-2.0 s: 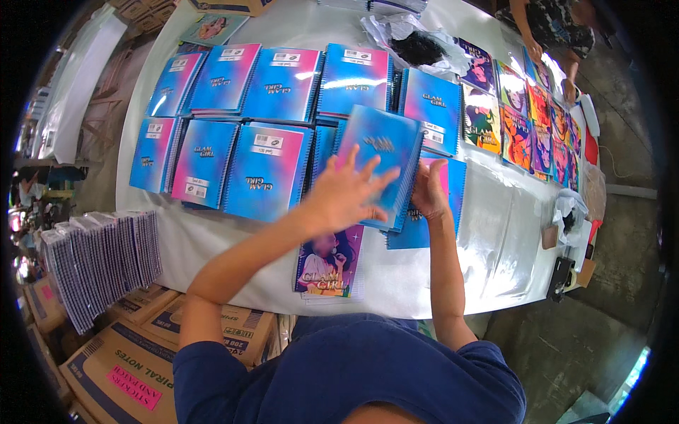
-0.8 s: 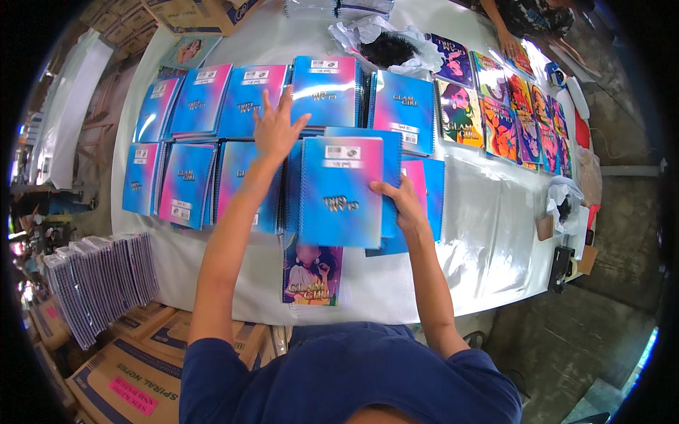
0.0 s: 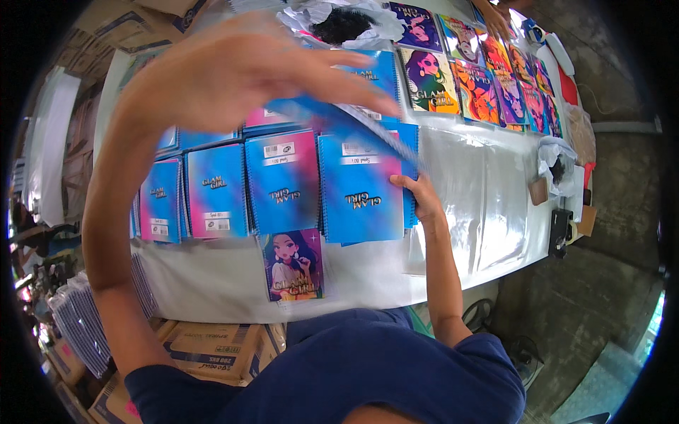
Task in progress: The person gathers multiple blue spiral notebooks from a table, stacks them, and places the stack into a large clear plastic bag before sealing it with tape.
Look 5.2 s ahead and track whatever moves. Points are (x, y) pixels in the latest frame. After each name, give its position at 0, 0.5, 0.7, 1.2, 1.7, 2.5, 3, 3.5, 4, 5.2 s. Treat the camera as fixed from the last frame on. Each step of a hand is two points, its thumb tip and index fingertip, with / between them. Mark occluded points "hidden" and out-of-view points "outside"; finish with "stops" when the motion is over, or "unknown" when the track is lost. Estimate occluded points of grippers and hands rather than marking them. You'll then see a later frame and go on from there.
stack of blue spiral notebooks: (366, 182) (374, 184) (378, 185) (454, 211) (449, 217) (440, 213) (440, 215) (450, 218) (458, 220) (490, 221)
blue and pink spiral notebook: (345, 122) (376, 195) (382, 188) hidden hidden hidden hidden hidden hidden hidden
blue and pink spiral notebook: hidden hidden hidden (361, 186) (437, 217) (429, 214) (428, 215) hidden hidden hidden
blue and pink spiral notebook: (366, 76) (366, 76) (366, 76) (366, 76) (366, 76) (366, 76) (397, 80) (464, 228) (462, 222) hidden
left hand: (304, 95)/(374, 110) (365, 173)/(370, 146) (375, 154)/(379, 124) (356, 232)/(374, 199) (434, 266)/(444, 240) (367, 108)/(336, 80) (417, 98)/(421, 64) (448, 230)/(452, 200) (454, 222)/(426, 188) (486, 241)/(474, 192)
right hand: (395, 178)/(396, 166) (410, 174)/(394, 159) (400, 186)/(399, 164) (473, 223)/(469, 205) (471, 215)/(464, 205) (463, 219)/(461, 205) (462, 218)/(461, 205) (492, 216)/(468, 205) (470, 220)/(467, 202) (488, 236)/(495, 203)

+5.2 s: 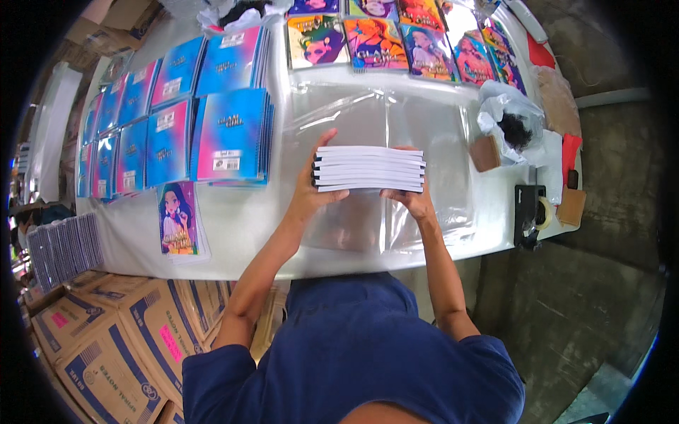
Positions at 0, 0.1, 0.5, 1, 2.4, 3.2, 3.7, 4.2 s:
stack of blue spiral notebooks: (369, 170) (366, 165) (354, 184) (351, 199) (364, 188) (363, 184) (360, 171) (359, 171)
blue and pink spiral notebook: (231, 135) (231, 135) (231, 135) (336, 164) hidden hidden hidden hidden
left hand: (352, 191)/(331, 131) (350, 188)/(333, 135) (288, 161)/(260, 123) (271, 171)/(303, 157) (309, 167)/(322, 144) (306, 181)/(320, 155) (308, 188)/(309, 150) (322, 202)/(314, 150)
right hand: (375, 193)/(392, 154) (372, 192)/(388, 155) (368, 169)/(374, 158) (383, 159)/(374, 162) (380, 207)/(389, 171) (376, 207)/(387, 165) (373, 203)/(382, 162) (373, 198)/(398, 172)

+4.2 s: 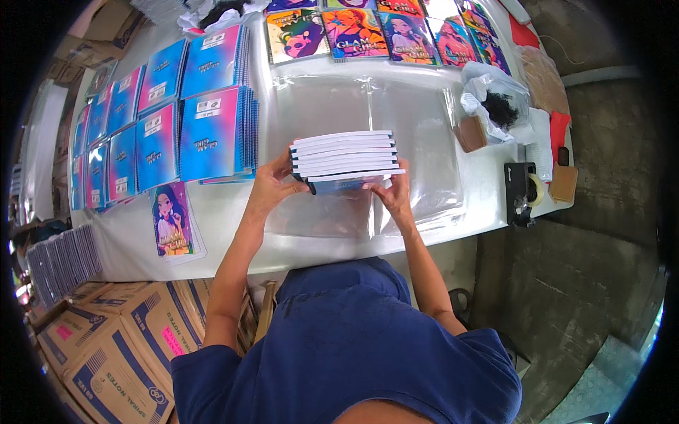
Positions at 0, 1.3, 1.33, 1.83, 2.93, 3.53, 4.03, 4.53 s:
stack of blue spiral notebooks: (345, 160) (346, 160) (347, 164) (345, 180) (366, 150) stops
clear plastic wrapping sheet: (363, 157) (363, 157) (363, 157) (363, 157) (363, 157) (375, 159) (385, 152) (372, 152)
left hand: (310, 192)/(299, 143) (314, 188)/(292, 144) (315, 190)/(293, 146) (304, 198)/(299, 161) (321, 142)/(314, 126) (303, 167)/(307, 147) (382, 157)/(367, 123) (394, 146)/(394, 153)
right hand: (361, 186)/(384, 158) (356, 197)/(365, 157) (356, 199)/(365, 158) (360, 198)/(372, 162) (418, 159)/(431, 157) (454, 189)/(460, 190) (430, 183)/(431, 181) (403, 212)/(409, 213)

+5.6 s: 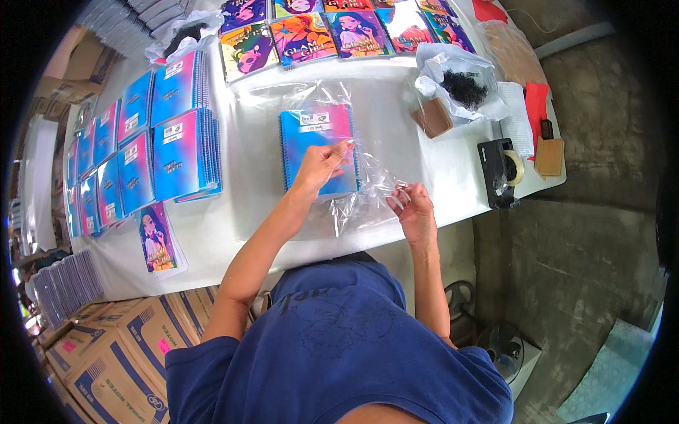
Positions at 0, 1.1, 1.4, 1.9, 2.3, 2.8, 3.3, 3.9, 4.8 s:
left hand: (345, 141)/(348, 145) (308, 151)/(289, 128) (307, 151)/(288, 128) (307, 151)/(286, 128) (309, 152)/(280, 135) (306, 152)/(277, 133) (310, 156)/(279, 135) (311, 158)/(280, 137) (295, 225)/(306, 192)
right hand: (418, 187)/(412, 190) (353, 242)/(338, 236) (355, 237)/(354, 219) (376, 251)/(369, 244) (356, 174)/(336, 164) (348, 178)/(320, 166) (339, 204)/(328, 184) (341, 197)/(327, 181) (314, 166)/(319, 167)

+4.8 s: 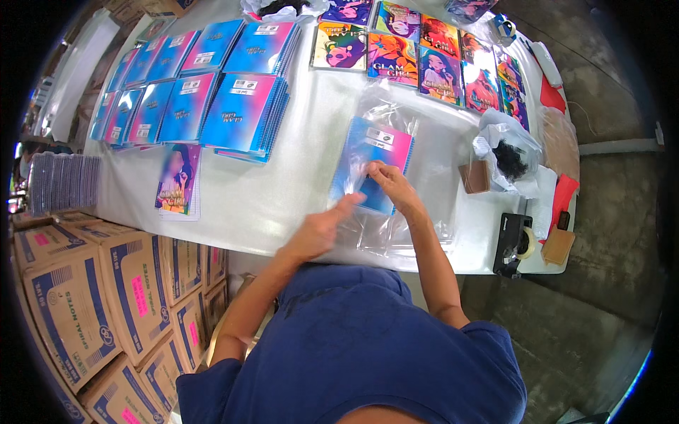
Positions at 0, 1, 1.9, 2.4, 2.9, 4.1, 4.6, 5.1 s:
strip of clear tape: hidden hidden hidden hidden hidden (506, 274) (429, 199) (384, 160)
left hand: (328, 221)/(353, 196) (362, 158)/(386, 156) (379, 157)/(392, 157) (374, 159)/(391, 158) (375, 153)/(422, 123) (352, 143)/(401, 108) (370, 153)/(409, 113) (375, 159)/(413, 121)
right hand: (364, 176)/(368, 180) (363, 174)/(365, 177) (391, 199)/(374, 179) (388, 199)/(370, 178) (383, 201)/(369, 181) (506, 281)/(503, 280) (430, 199)/(439, 207) (381, 167)/(395, 160)

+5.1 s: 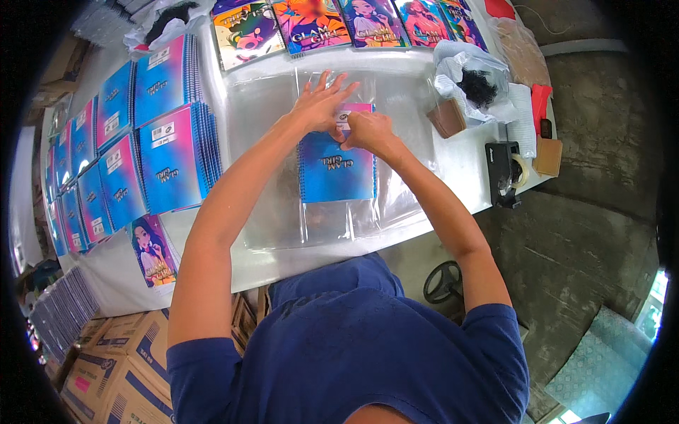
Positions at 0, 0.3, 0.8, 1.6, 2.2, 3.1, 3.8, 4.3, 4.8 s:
left hand: (332, 140)/(358, 83) (337, 144)/(351, 85) (303, 139)/(288, 128) (301, 195)/(260, 142) (299, 197)/(297, 165) (316, 182)/(321, 157) (316, 158)/(320, 134) (317, 145)/(318, 129) (316, 160)/(329, 139)
right hand: (342, 148)/(353, 132) (345, 151)/(370, 136) (347, 146)/(369, 115) (376, 187)/(395, 135) (370, 189)/(373, 155) (353, 183)/(368, 168) (357, 157)/(365, 146) (357, 146)/(357, 131) (358, 144)/(346, 141)

